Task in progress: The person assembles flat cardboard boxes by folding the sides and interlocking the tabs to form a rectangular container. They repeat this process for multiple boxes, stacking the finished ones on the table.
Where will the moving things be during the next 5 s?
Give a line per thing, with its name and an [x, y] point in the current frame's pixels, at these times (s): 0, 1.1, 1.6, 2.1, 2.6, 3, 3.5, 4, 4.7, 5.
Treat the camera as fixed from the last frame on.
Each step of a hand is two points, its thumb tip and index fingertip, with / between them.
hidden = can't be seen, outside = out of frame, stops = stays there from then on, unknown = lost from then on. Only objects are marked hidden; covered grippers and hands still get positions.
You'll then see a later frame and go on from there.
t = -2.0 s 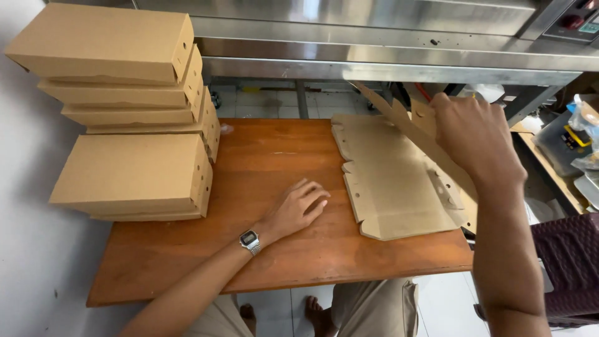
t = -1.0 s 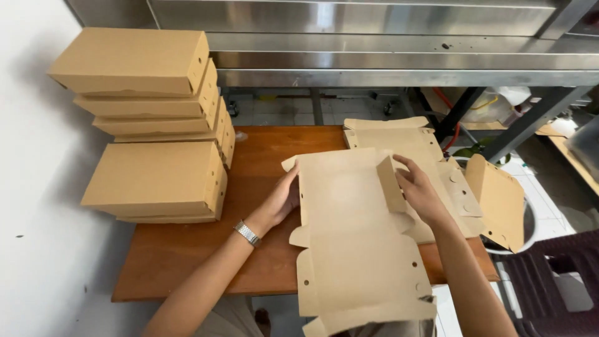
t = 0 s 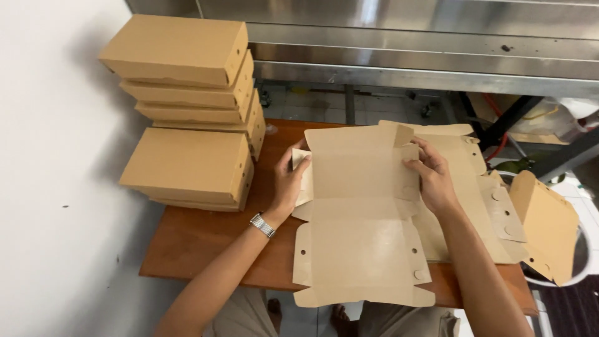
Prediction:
left hand: [314, 157]/[307, 141] [300, 152]/[306, 145] [310, 159]/[294, 136] [411, 156]/[404, 153] [406, 160]/[399, 149] [386, 160]/[386, 156] [391, 165]/[388, 161] [388, 162]/[386, 158] [388, 162]/[387, 159] [385, 160]/[382, 152]
right hand: [405, 163]/[407, 138] [406, 162]/[402, 153] [408, 158]/[418, 136] [399, 164]/[409, 137] [396, 169]/[395, 143] [406, 160]/[408, 152] [400, 161]/[399, 163] [398, 162]/[398, 164] [398, 163]/[397, 168] [404, 160]/[400, 163]

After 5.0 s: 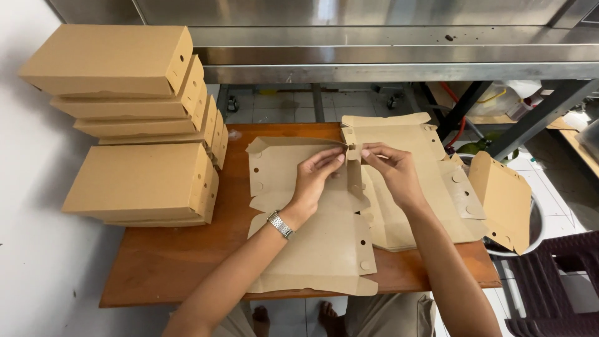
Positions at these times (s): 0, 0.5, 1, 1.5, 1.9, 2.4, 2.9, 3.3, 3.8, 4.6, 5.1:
brown cardboard box blank: [320, 218] [320, 222] [320, 224] [319, 233] [327, 217] [304, 227] [332, 233] [314, 162] [315, 179] [323, 169] [348, 142]
left hand: [344, 156]/[341, 148] [344, 160]/[341, 153] [344, 161]/[338, 153] [364, 177]/[351, 156] [339, 159]/[327, 141] [322, 170]/[330, 148] [364, 183]/[374, 164] [376, 142]/[380, 136] [392, 199]/[371, 210] [396, 191]/[389, 178] [424, 178]/[421, 174]
right hand: [362, 154]/[358, 157] [355, 157]/[352, 160] [347, 160]/[345, 162] [353, 162]/[358, 134] [388, 145]/[381, 139] [383, 171]/[374, 146] [396, 170]/[387, 145] [396, 178]/[392, 174] [378, 181]/[375, 192] [396, 172]/[393, 182] [434, 170]/[431, 173]

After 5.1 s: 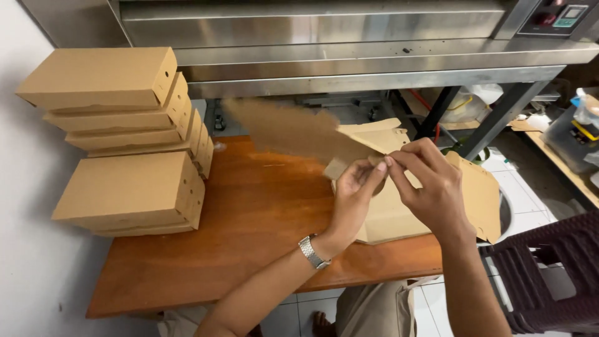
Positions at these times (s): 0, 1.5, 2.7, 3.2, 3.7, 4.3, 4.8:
brown cardboard box blank: [318, 139] [338, 152] [341, 149] [339, 149] [338, 149] [339, 153] [337, 136]
left hand: [386, 166]/[383, 163] [382, 179]/[376, 167] [382, 179]/[377, 171] [387, 185]/[381, 178] [378, 180]/[374, 171] [378, 179]/[376, 171] [345, 179]/[344, 173]
right hand: [391, 157]/[389, 160] [388, 178]/[387, 179] [389, 180]/[390, 181] [385, 181]/[386, 180] [385, 184]/[382, 182] [380, 188]/[377, 171] [424, 122]/[422, 123]

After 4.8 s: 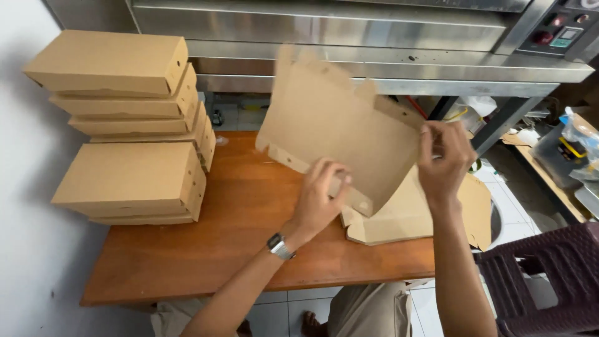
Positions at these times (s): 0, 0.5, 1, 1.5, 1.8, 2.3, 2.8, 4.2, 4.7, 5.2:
brown cardboard box blank: [342, 136] [289, 166] [292, 172] [289, 173] [289, 162] [295, 153] [294, 148] [304, 162] [301, 179] [305, 185]
left hand: [350, 178]/[348, 171] [285, 187]/[259, 165] [274, 191]/[253, 157] [273, 195]/[259, 165] [271, 194]/[262, 162] [273, 191]/[252, 162] [277, 195]/[253, 164] [240, 175]/[251, 159] [250, 173]/[256, 158] [249, 181]/[250, 180]
right hand: [427, 127]/[425, 128] [343, 196]/[339, 187] [336, 181]/[340, 171] [322, 188]/[325, 168] [329, 186]/[328, 161] [337, 169]/[348, 148] [341, 167]/[342, 152] [352, 167]/[350, 161] [343, 166]/[337, 165] [348, 161]/[348, 138]

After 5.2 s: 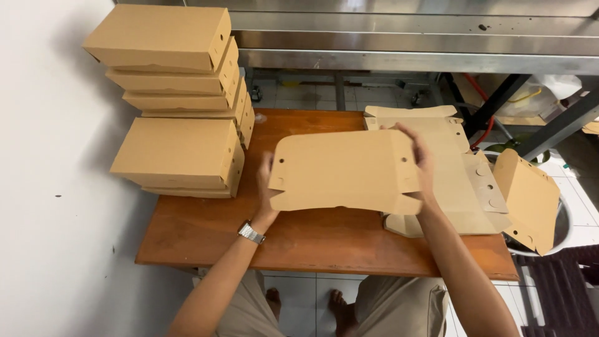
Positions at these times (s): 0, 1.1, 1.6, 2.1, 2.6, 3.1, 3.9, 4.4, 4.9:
brown cardboard box blank: [344, 171] [358, 115] [349, 116] [345, 112] [346, 108] [349, 107] [354, 116] [356, 121] [353, 107]
left hand: [287, 163]/[287, 162] [393, 76]/[394, 84] [368, 89]/[371, 88] [309, 129]/[314, 122] [367, 94]/[375, 76] [375, 92]/[379, 71] [372, 97]/[380, 82] [395, 93]/[404, 80] [409, 149]/[412, 113]
right hand: [394, 148]/[396, 123] [418, 91]/[427, 61] [418, 87]/[420, 63] [427, 66]/[415, 72] [421, 67]/[412, 76] [417, 69]/[414, 74] [407, 81]/[412, 60] [403, 83]/[415, 71] [500, 35]/[448, 51]

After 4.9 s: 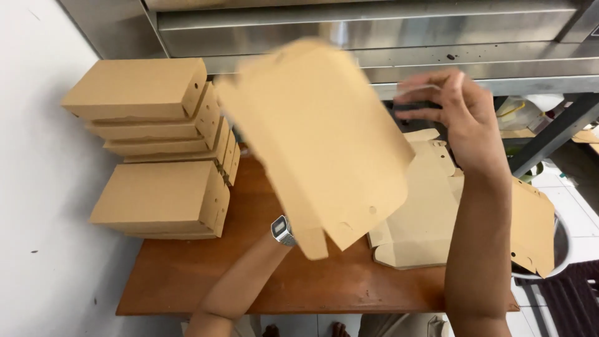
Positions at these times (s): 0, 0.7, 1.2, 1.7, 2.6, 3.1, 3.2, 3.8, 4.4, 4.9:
brown cardboard box blank: [323, 145] [366, 193] [358, 203] [356, 209] [347, 212] [340, 211] [341, 211] [331, 200] stops
left hand: [382, 186]/[383, 148] [400, 176]/[397, 112] [374, 174]/[373, 185] [364, 171]/[371, 179] [388, 195]/[362, 137] [375, 189]/[361, 190] [374, 187]/[361, 189] [365, 182]/[360, 179] [364, 182]/[362, 179] [371, 186]/[363, 165]
right hand: [453, 75]/[410, 88] [410, 132]/[421, 109] [376, 161]/[377, 151] [380, 175]/[375, 164] [375, 168]/[380, 157] [367, 181]/[366, 177] [368, 179]/[365, 176] [372, 173]/[369, 173] [374, 171]/[372, 173] [373, 172]/[370, 166]

